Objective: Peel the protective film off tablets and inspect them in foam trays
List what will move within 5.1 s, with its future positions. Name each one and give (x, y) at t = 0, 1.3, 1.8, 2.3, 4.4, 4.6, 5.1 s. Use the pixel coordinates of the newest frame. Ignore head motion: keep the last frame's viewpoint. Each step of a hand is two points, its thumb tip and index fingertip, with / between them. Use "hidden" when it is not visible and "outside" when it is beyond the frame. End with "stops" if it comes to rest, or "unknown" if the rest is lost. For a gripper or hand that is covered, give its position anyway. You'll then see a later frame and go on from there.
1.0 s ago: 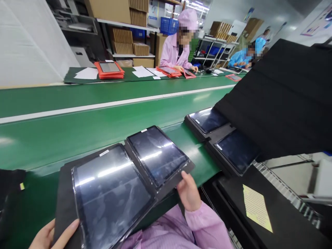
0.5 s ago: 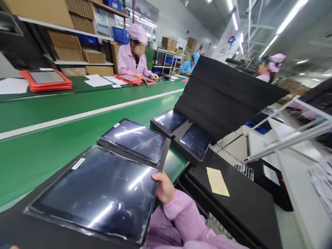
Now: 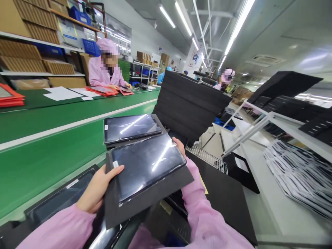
black foam tray: (137, 142) (158, 134) (156, 134) (157, 132) stops
black tablet: (147, 165) (173, 134) (173, 136) (174, 135) (167, 138) stops
black tablet: (131, 128) (146, 126) (144, 127) (145, 126) (146, 122) stops
left hand: (127, 168)/(122, 163) (101, 171)/(104, 170) unknown
right hand: (176, 136)/(171, 143) (157, 137)/(158, 134) (151, 140)/(154, 138) (153, 142)/(156, 139) (104, 189)/(107, 177) (95, 188)/(103, 172) (73, 212)/(81, 188)

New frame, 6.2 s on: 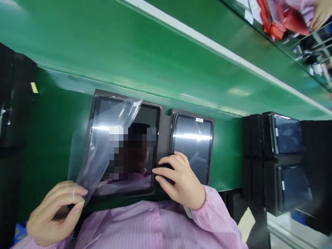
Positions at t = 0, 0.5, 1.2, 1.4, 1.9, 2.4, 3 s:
clear protective film: (101, 144) (133, 150) (144, 158) (158, 164) (172, 167) (172, 164) (162, 167)
left hand: (82, 194)/(82, 204) (74, 197)/(83, 193) (73, 188)/(78, 182) (79, 191)/(78, 170) (65, 196)/(68, 173) (64, 197)/(77, 174) (68, 198)/(84, 175)
right hand: (158, 174)/(153, 172) (163, 114)/(158, 118) (160, 127)/(165, 129) (163, 126)/(172, 131) (163, 126)/(178, 131) (162, 125)/(173, 128) (165, 125)/(174, 129)

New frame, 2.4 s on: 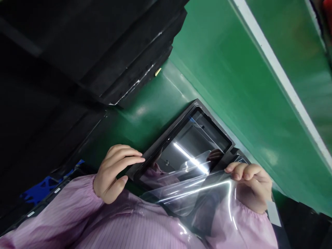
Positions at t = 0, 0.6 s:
clear protective film: (210, 204) (200, 199)

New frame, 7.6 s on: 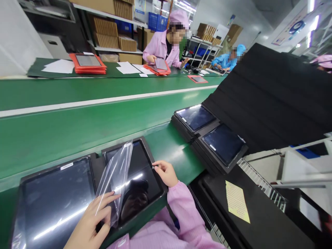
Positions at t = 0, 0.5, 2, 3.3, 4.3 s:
clear protective film: (115, 180) (115, 180) (134, 176) (141, 180) (141, 172)
left hand: (106, 218)/(105, 228) (105, 218)/(103, 229) (101, 194)/(101, 183) (117, 197)/(110, 190) (114, 194)/(109, 177)
right hand: (154, 167)/(151, 166) (154, 167)/(151, 167) (138, 146)/(136, 147) (151, 145)/(156, 145) (152, 148)/(159, 149)

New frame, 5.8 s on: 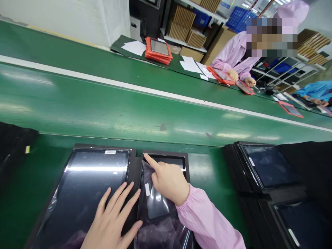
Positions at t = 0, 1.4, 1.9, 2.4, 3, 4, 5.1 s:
black tablet: (86, 197) (86, 197) (86, 197) (86, 197) (86, 197) (91, 204) (87, 213)
black tablet: (165, 202) (165, 202) (165, 202) (165, 202) (165, 202) (153, 208) (93, 225)
clear protective film: (86, 197) (86, 197) (86, 197) (86, 197) (86, 197) (91, 204) (55, 223)
clear protective film: (161, 206) (140, 238) (147, 238) (158, 209) (157, 188) (154, 202) (103, 212)
right hand: (157, 172)/(145, 155) outside outside/(175, 217) (176, 196)/(177, 170) (187, 187)/(181, 176) (156, 205)/(176, 189) (127, 219)/(141, 180)

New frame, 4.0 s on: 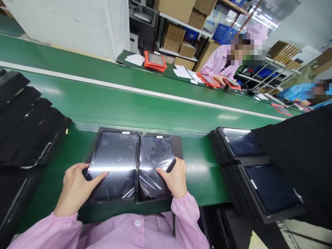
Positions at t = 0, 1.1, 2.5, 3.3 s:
black tablet: (113, 166) (121, 163) (134, 155) (142, 135)
black tablet: (157, 167) (121, 163) (101, 170) (140, 132)
clear protective film: (113, 166) (103, 166) hidden (136, 140)
clear protective film: (157, 167) (125, 162) (126, 157) (146, 136)
left hand: (105, 169)/(90, 165) (96, 160)/(102, 159) unknown
right hand: (159, 168)/(172, 158) (142, 157)/(148, 147) (112, 190)/(121, 155) (140, 135)/(140, 113)

